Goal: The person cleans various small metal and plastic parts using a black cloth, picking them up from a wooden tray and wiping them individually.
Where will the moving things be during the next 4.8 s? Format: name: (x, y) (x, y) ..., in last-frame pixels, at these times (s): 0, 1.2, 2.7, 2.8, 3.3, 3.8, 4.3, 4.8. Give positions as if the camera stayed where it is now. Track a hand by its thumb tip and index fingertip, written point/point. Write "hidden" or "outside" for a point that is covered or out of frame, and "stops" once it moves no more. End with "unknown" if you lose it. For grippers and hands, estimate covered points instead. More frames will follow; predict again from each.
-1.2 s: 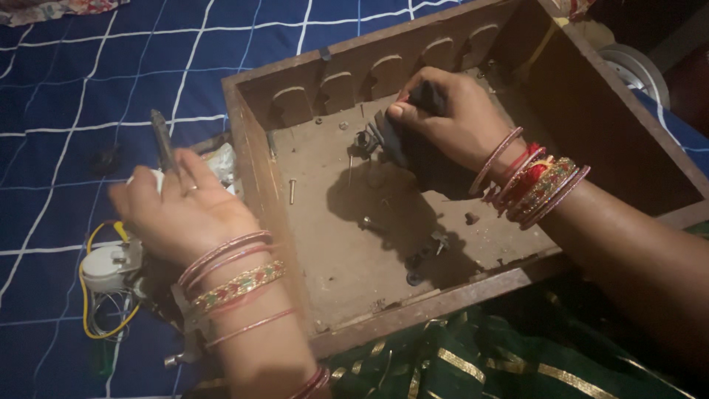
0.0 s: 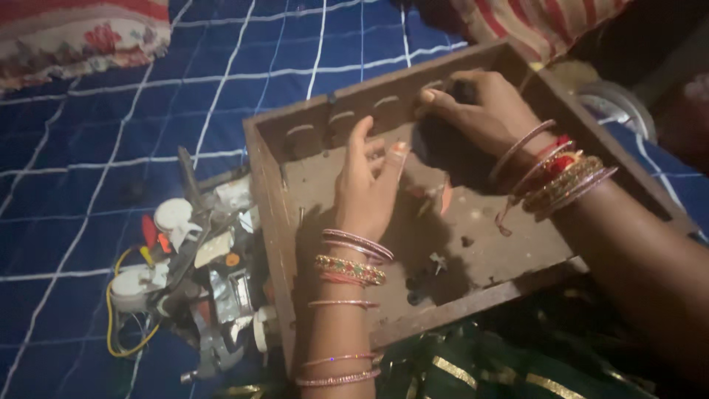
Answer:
black and red cloth: (449, 139) (374, 180) (360, 176) (361, 177) (364, 177) (357, 175) (342, 173) (324, 166)
thin shiny metal rod: hidden (423, 148) (423, 148) (423, 148) (423, 148) (423, 148) (396, 166) hidden
left hand: (398, 146)/(369, 119) (396, 201)/(345, 176) (379, 193)/(333, 170) (379, 194)/(332, 171) (381, 194)/(337, 171) (375, 192)/(331, 170) (364, 183)/(318, 165) (352, 177)/(299, 162)
right hand: (431, 100)/(444, 102) (432, 230)/(429, 205) (408, 307)/(401, 303) (412, 309)/(428, 302) (403, 273)/(396, 267) (442, 143)/(455, 112) (407, 162)/(405, 141) (377, 146)/(410, 114)

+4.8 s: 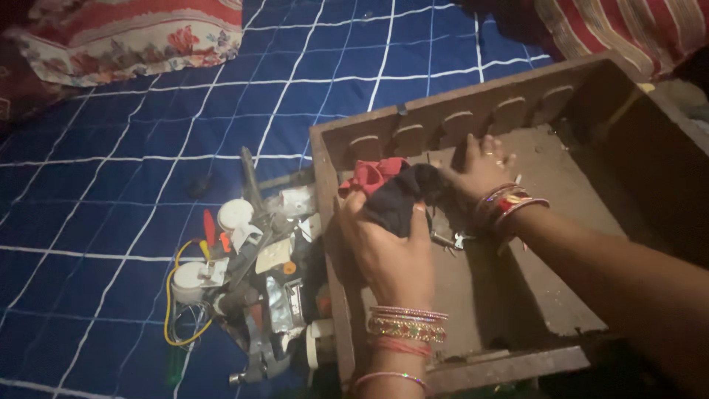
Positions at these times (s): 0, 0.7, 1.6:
right hand: (438, 167)/(476, 134) (420, 213)/(436, 213) (457, 227)/(438, 205)

